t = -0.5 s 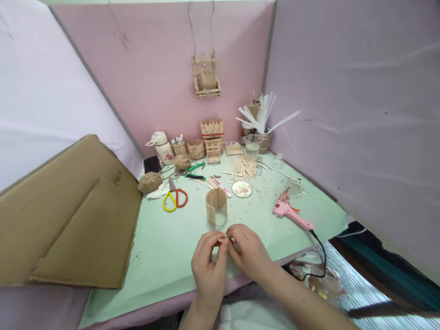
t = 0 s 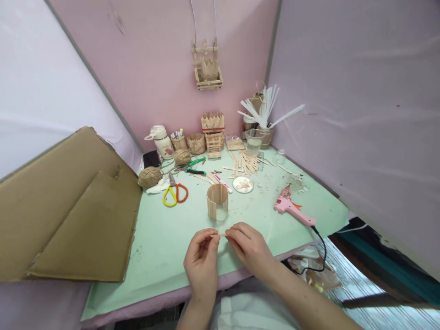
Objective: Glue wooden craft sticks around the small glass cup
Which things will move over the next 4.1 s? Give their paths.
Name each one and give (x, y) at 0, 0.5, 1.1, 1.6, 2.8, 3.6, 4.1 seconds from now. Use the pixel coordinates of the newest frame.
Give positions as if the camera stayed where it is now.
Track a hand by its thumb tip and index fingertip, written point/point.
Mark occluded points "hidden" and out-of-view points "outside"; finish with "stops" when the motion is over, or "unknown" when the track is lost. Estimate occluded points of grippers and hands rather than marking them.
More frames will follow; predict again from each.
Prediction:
pink hot glue gun: (289, 206) (289, 206) (289, 200) (272, 224) (261, 230) stops
left hand: (216, 235)/(213, 233) (211, 241)/(211, 237) (212, 244)/(213, 241) stops
right hand: (229, 236)/(222, 237) (288, 205)/(294, 195) (288, 207)/(287, 204) (276, 224)/(268, 233) (261, 229)/(260, 246) (261, 230)/(258, 245) (261, 229)/(262, 246)

